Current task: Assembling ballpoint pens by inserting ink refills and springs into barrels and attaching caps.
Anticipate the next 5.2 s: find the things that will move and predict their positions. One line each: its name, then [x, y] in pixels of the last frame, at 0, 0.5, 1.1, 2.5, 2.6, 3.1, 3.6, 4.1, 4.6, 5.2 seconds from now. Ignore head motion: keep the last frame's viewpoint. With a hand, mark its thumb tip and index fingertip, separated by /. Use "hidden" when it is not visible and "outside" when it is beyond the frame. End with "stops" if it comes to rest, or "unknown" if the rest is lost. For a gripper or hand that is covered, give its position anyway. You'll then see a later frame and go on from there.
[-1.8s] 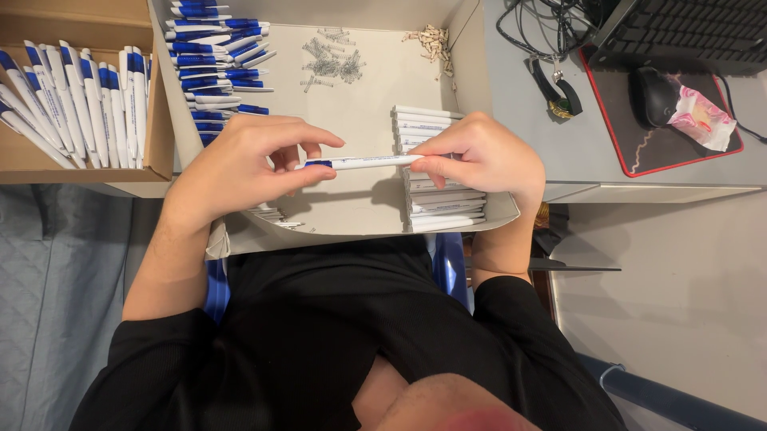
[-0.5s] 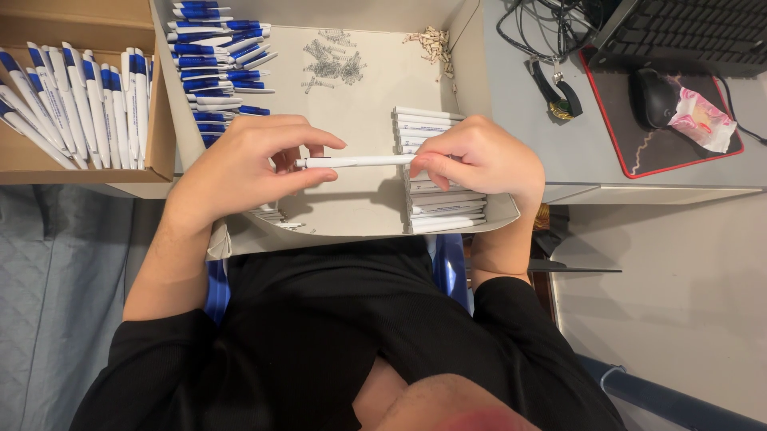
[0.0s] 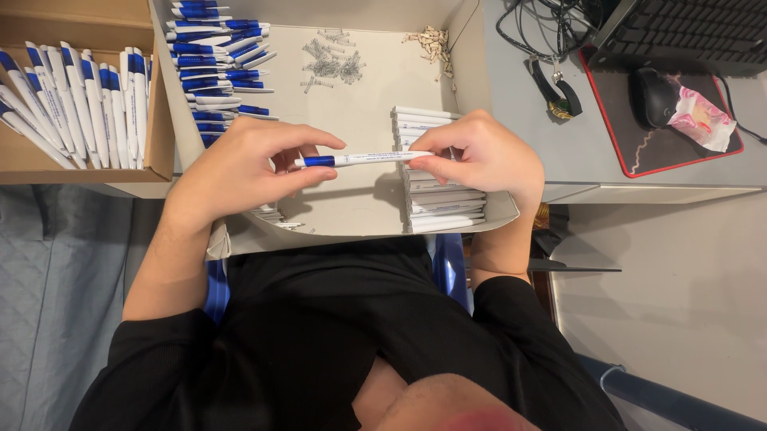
white pen with blue cap: [364, 158] [365, 156] [364, 157] [366, 157] [366, 156] [367, 154] [365, 157] [359, 148] [147, 99] [29, 23]
left hand: [332, 179]/[343, 150] [328, 159]/[344, 145] [329, 165]/[340, 145] [331, 174]/[339, 148] [332, 177]/[339, 153] [331, 170]/[342, 154] [332, 173]/[340, 154] [323, 154]/[329, 142] [81, 57]/[102, 53] [42, 31]/[79, 31]
right hand: [413, 163]/[412, 171] [413, 160]/[411, 167] [413, 162]/[436, 182] [420, 152]/[414, 175] [419, 154]/[413, 172] [414, 157]/[410, 164] [414, 160]/[431, 178] [414, 158]/[412, 168] [422, 154]/[418, 169] [422, 156]/[418, 171]

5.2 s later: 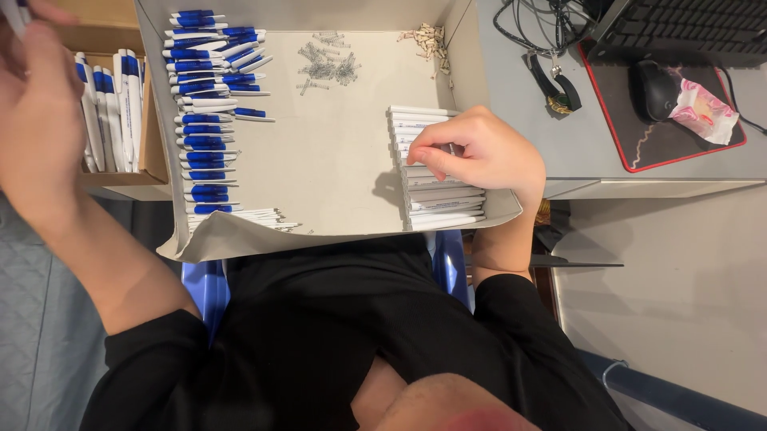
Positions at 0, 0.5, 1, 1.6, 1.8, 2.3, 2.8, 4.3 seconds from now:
white pen with blue cap: [17, 22] [46, 44] hidden hidden hidden hidden hidden hidden
left hand: [29, 29]/[67, 29] [70, 53]/[74, 38] [123, 90]/[95, 88] [154, 58]/[166, 54] [244, 83]/[233, 76] [306, 213]/[304, 199] [311, 229]/[300, 224] [327, 219]/[316, 213]

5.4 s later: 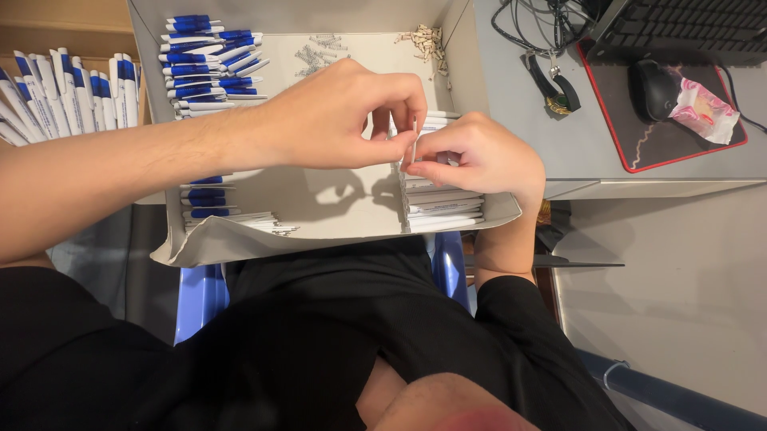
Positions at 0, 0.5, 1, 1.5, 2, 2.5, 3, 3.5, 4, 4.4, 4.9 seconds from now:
left hand: [408, 138]/[412, 135] [332, 64]/[337, 57] [313, 83]/[312, 84] [296, 75]/[316, 92] [306, 78]/[316, 77] [301, 61]/[321, 59] [300, 57]/[322, 56] [295, 54]/[326, 50] [292, 50]/[327, 46] [293, 51]/[328, 45] [309, 48]/[323, 44]

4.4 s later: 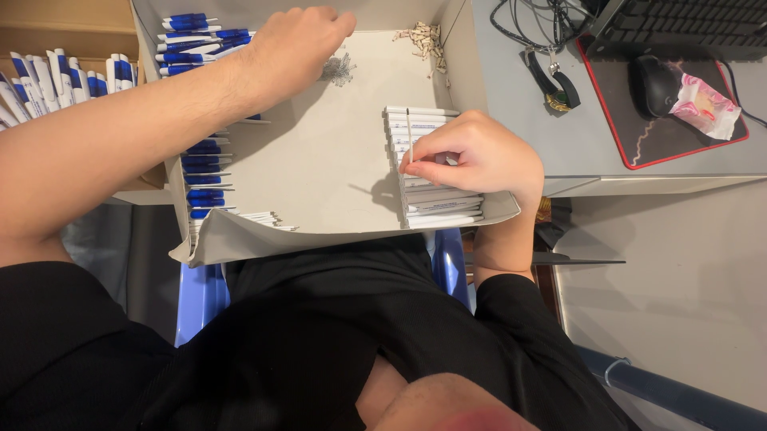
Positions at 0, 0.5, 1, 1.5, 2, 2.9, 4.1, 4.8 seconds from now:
thin white ink refill: [410, 140] [409, 140] [394, 137] [388, 148] [389, 152] [399, 165] [254, 144] [258, 159]
small metal spring: hidden hidden hidden hidden hidden hidden [288, 143] [293, 159]
left hand: [289, 49]/[324, 42] [305, 45]/[320, 41] [327, 94]/[369, 104] [321, 117]/[326, 143] [319, 124]/[326, 151] [407, 178]/[416, 176] [274, 144]/[291, 143] [280, 160]/[284, 162]
right hand: [407, 167]/[413, 178] [407, 166]/[411, 176] [410, 168]/[419, 176] [411, 172]/[419, 184] [409, 175]/[416, 185] [410, 175]/[419, 184] [409, 164]/[401, 167] [406, 115]/[408, 107]

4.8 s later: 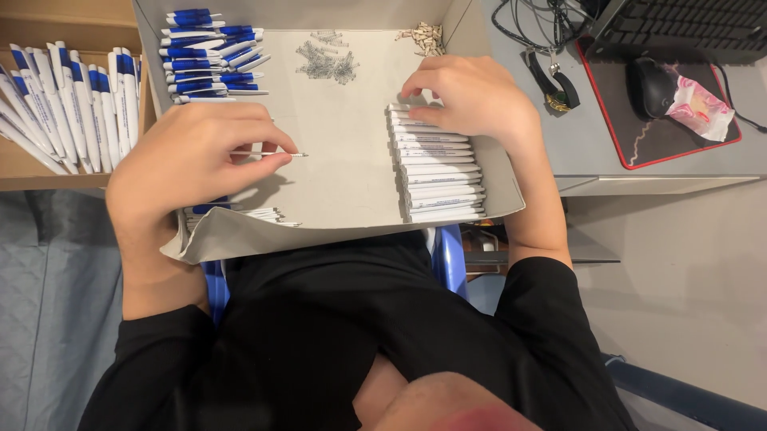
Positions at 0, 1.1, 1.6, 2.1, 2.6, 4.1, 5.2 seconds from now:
thin white ink refill: [262, 153] [268, 158] [269, 158] [268, 159] [260, 155] [345, 150] hidden
small metal spring: [297, 154] [303, 161] [304, 161] [303, 162] [295, 159] [371, 148] hidden
white pen barrel: [422, 108] [422, 108] [424, 108] [426, 105] [424, 95] [421, 159] [366, 160]
left hand: [285, 155]/[288, 158] [289, 160]/[293, 165] [291, 160]/[293, 165] [289, 161]/[293, 167] [280, 159]/[283, 160] [344, 142]/[350, 142] [359, 151]/[324, 151]
right hand: [409, 112]/[411, 105] [434, 100]/[421, 110] [430, 101]/[419, 110] [433, 102]/[431, 108] [428, 98]/[428, 94] [426, 157]/[393, 147] [402, 61]/[409, 62]

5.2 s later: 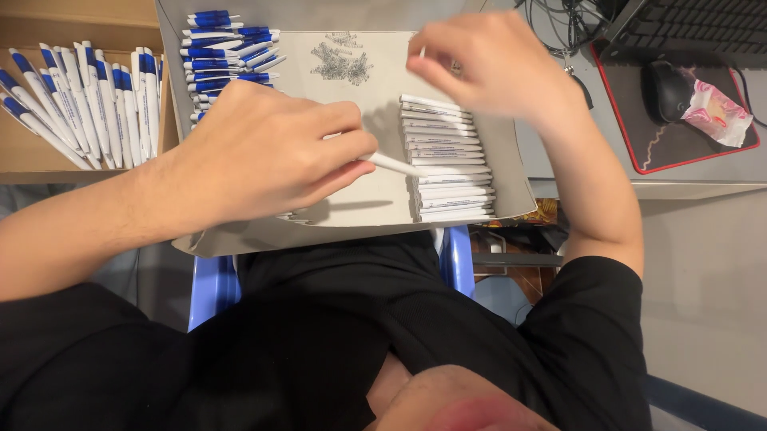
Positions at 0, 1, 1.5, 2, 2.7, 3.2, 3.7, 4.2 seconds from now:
white pen barrel: [378, 159] [358, 176] [360, 180] [370, 187] [366, 176] [363, 176] [366, 179] [371, 177]
left hand: [370, 150]/[336, 149] [357, 159]/[315, 165] [355, 172]/[323, 168] [376, 185]/[346, 180] [374, 188]/[367, 182] [374, 193]/[363, 189] [365, 196]/[358, 179] [305, 103]/[285, 94]
right hand: [414, 61]/[421, 63] [452, 43]/[451, 44] [448, 44]/[446, 48] [440, 27]/[432, 32] [386, 176]/[381, 182] [378, 174]/[373, 185] [376, 171]/[372, 175] [371, 182]/[367, 160]

